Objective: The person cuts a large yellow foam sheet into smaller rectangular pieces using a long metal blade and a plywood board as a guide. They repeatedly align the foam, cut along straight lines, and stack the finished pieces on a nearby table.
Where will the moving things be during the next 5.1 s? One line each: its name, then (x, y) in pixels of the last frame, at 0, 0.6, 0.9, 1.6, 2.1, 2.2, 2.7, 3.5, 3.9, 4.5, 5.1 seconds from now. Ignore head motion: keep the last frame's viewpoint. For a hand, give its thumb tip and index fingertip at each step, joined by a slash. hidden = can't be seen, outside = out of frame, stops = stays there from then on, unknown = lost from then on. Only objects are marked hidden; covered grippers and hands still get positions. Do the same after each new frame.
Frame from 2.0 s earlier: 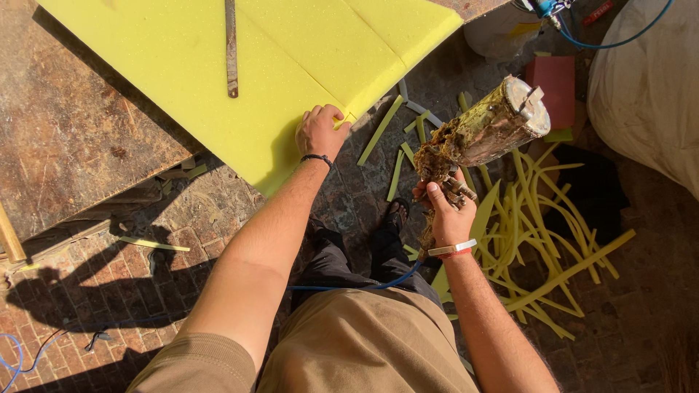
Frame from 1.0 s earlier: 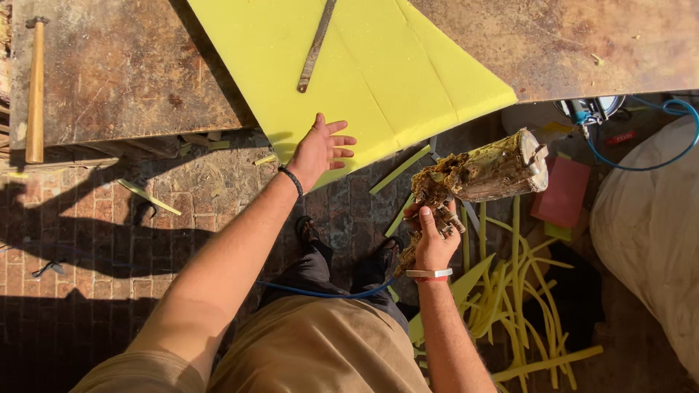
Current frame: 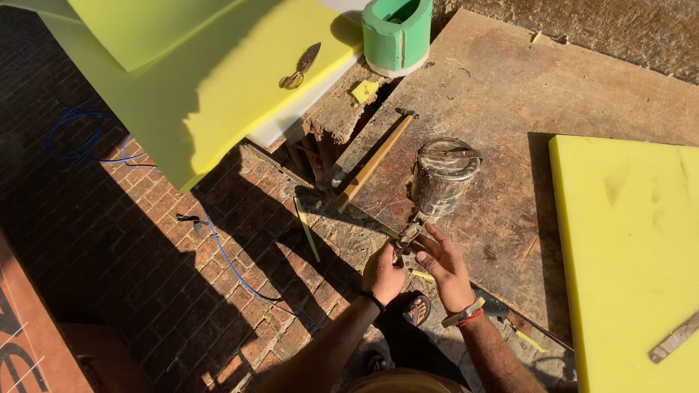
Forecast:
glue spray gun with metal cup: (434, 196) (368, 98) (377, 112) (381, 127) stops
tapered yellow foam slab: (633, 262) (633, 262) (633, 262) (633, 262) (633, 262) (633, 262) (633, 262) (633, 262) (578, 270) (568, 272) (580, 285)
tiny yellow foam scrap: hidden hidden hidden (369, 137) (362, 139) (366, 146) (420, 294) outside outside outside outside
left hand: (399, 257)/(399, 246) (351, 155)/(350, 145) (366, 171)/(361, 157) (373, 134)/(369, 133) (363, 134)/(364, 138) (362, 140)/(366, 144) (415, 285)/(417, 290) outside outside outside/(686, 383) outside/(684, 380)
right hand: (423, 256)/(433, 226) (420, 185)/(418, 182) (411, 200)/(412, 200) (391, 214)/(394, 216) (382, 210)/(385, 213) (377, 207)/(381, 207) (420, 303)/(426, 296) outside outside outside outside

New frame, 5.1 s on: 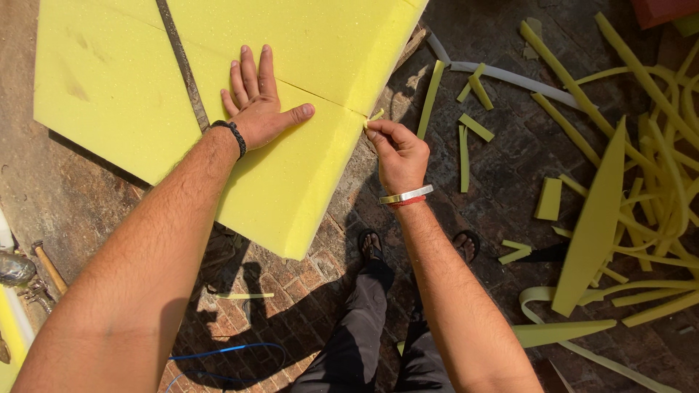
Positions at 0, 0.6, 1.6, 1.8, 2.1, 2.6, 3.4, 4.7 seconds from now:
tapered yellow foam slab: (229, 87) (225, 90) (217, 78) (205, 68) (204, 69) (213, 87) (240, 3) outside
long metal blade: (181, 60) (181, 60) (181, 60) (181, 60) (177, 63) (238, 75) (511, 74) (402, 43)
tiny yellow foam scrap: (369, 124) (394, 167) hidden hidden hidden hidden hidden hidden
left hand: (315, 115)/(265, 49) (315, 117)/(267, 51) (333, 120)/(282, 53) (349, 114)/(304, 47) (222, 142)/(225, 100) (271, 237)/(290, 195) (445, 16)/outside (407, 8)/outside
right hand: (371, 129)/(372, 119) (401, 173)/(402, 165) (575, 195)/(571, 196) (392, 191)/(392, 186) (229, 172)/(252, 150) (284, 146)/(294, 132) (466, 167)/(448, 167) (375, 118)/(363, 126)

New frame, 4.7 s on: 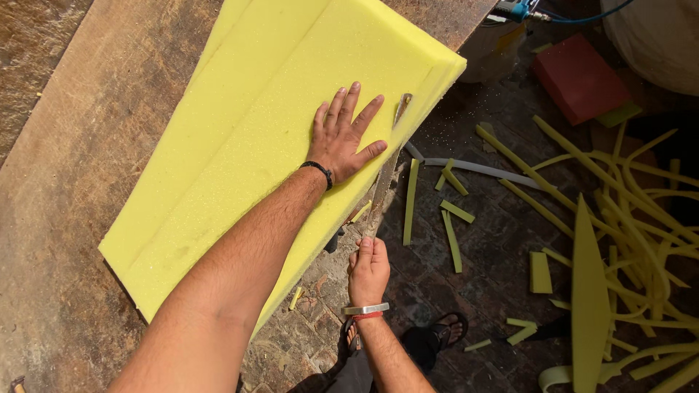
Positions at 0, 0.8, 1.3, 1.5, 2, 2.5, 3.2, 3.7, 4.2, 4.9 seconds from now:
tapered yellow foam slab: (278, 142) (270, 179) (261, 181) (260, 187) (245, 217) (236, 236) (252, 218) (267, 187) (242, 132) (259, 138)
long metal blade: (387, 169) (338, 238) (334, 262) (339, 217) (295, 317) (270, 356) (427, 353) (475, 357) (462, 249) (426, 158)
long thin yellow foam strip: hidden hidden hidden hidden hidden hidden (476, 203) (509, 200) stops
left hand: (387, 145)/(380, 99) (294, 259)/(284, 217) (329, 216)/(316, 174) (330, 206)/(318, 167) (274, 287)/(275, 250) (267, 276)/(271, 229) (244, 342)/(272, 278) (398, 300)/(386, 221) (422, 152)/(415, 96) (399, 165)/(396, 117)
right hand: (371, 225)/(361, 233) (327, 289)/(318, 296) (324, 307)/(316, 312) (323, 292)/(314, 298) (286, 364)/(278, 368) outside (385, 380)/(375, 380) (427, 387)/(413, 384) (433, 310)/(419, 312) (394, 235)/(383, 240)

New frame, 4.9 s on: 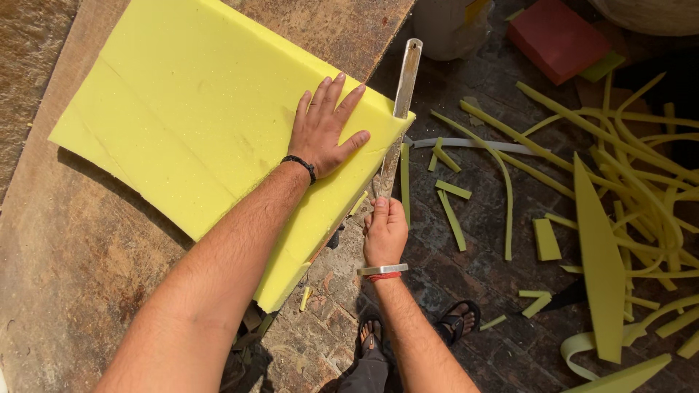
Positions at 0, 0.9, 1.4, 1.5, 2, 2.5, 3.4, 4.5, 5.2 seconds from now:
tapered yellow foam slab: (224, 126) (236, 152) (223, 163) (223, 162) (226, 168) (223, 161) (211, 162) (238, 182) (235, 197)
long metal blade: (398, 126) (366, 150) (320, 263) (319, 274) (317, 229) (443, 253) (502, 216) (381, 69) (337, 198)
short yellow foam offcut: hidden hidden hidden hidden hidden (511, 202) (527, 333) stops
left hand: (370, 135)/(360, 88) (316, 209)/(316, 166) (313, 210)/(316, 171) (315, 206)/(319, 168) (316, 199)/(315, 152) (278, 272)/(294, 208) (393, 200)/(344, 126) (343, 134)/(330, 91) (345, 117)/(329, 74)
right hand: (377, 210)/(367, 217) (347, 258)/(339, 266) (307, 318)/(300, 325) (305, 323)/(298, 329) (293, 323)/(284, 331) (384, 305)/(373, 305) (469, 285)/(454, 289) (362, 174)/(354, 184) (330, 255)/(324, 264)

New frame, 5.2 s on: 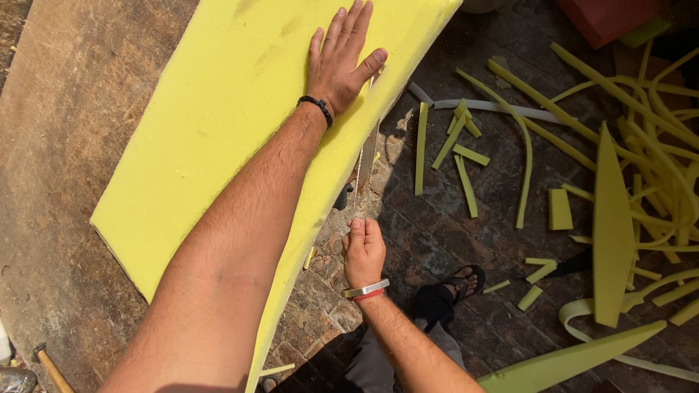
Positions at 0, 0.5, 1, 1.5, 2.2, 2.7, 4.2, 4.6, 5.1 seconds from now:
tapered yellow foam slab: (257, 142) (242, 181) (236, 194) (232, 197) (226, 213) (226, 224) (255, 221) (242, 183) (261, 160)
long metal blade: (368, 151) (360, 111) (342, 177) (319, 255) (313, 221) (289, 302) (263, 354) (383, 297) (363, 250)
pointed yellow foam sliver: hidden hidden hidden hidden hidden hidden hidden (486, 196) (427, 196)
left hand: (392, 53)/outside (324, 183)/(320, 135) (320, 246)/(306, 184) (323, 230)/(304, 176) (277, 291)/(264, 240) (271, 276)/(265, 227) (286, 240)/(287, 198) (277, 251)/(280, 204) (287, 247)/(284, 208)
right hand: (357, 211)/(350, 220) (348, 227)/(341, 235) (330, 272)/(324, 280) (315, 306)/(308, 311) (305, 310)/(299, 316) (287, 349)/(281, 354) outside (350, 359)/(341, 360) (367, 324)/(359, 322)

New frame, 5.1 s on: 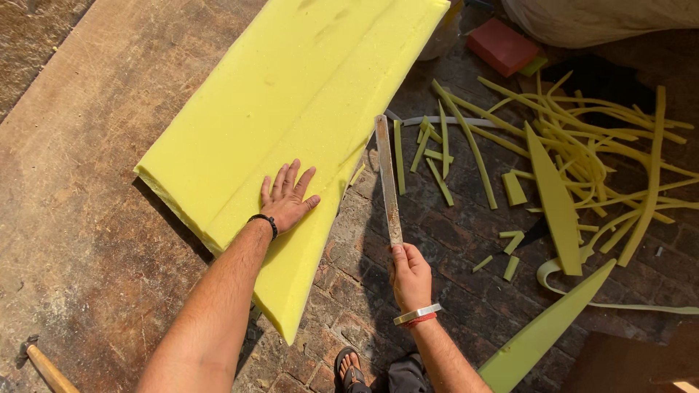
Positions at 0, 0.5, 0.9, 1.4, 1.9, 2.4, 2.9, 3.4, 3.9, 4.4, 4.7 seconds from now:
tapered yellow foam slab: (289, 136) (288, 127) (292, 126) (300, 100) (282, 90) (328, 118) (303, 132) stops
long metal blade: (389, 182) (407, 142) (406, 99) (323, 92) (284, 98) (300, 121) (330, 163) (251, 247) outside outside outside
pointed yellow foam sliver: (409, 196) (367, 204) (367, 204) (367, 204) (367, 204) (367, 204) (367, 204) (367, 204) (367, 204) (367, 204) hidden
left hand: (319, 200)/(312, 171) (325, 208)/(318, 179) (331, 212)/(325, 181) (320, 209)/(298, 191) (224, 233)/(223, 234) (233, 201)/(233, 205) (205, 236)/(215, 239) (126, 389)/(101, 378) outside outside outside
right hand: (399, 246)/(391, 250) (430, 204)/(419, 212) (427, 162)/(421, 170) (372, 134)/(369, 142) (341, 128)/(341, 137) (358, 177)/(357, 184) (378, 231)/(376, 234) (315, 297)/(309, 286) outside outside outside

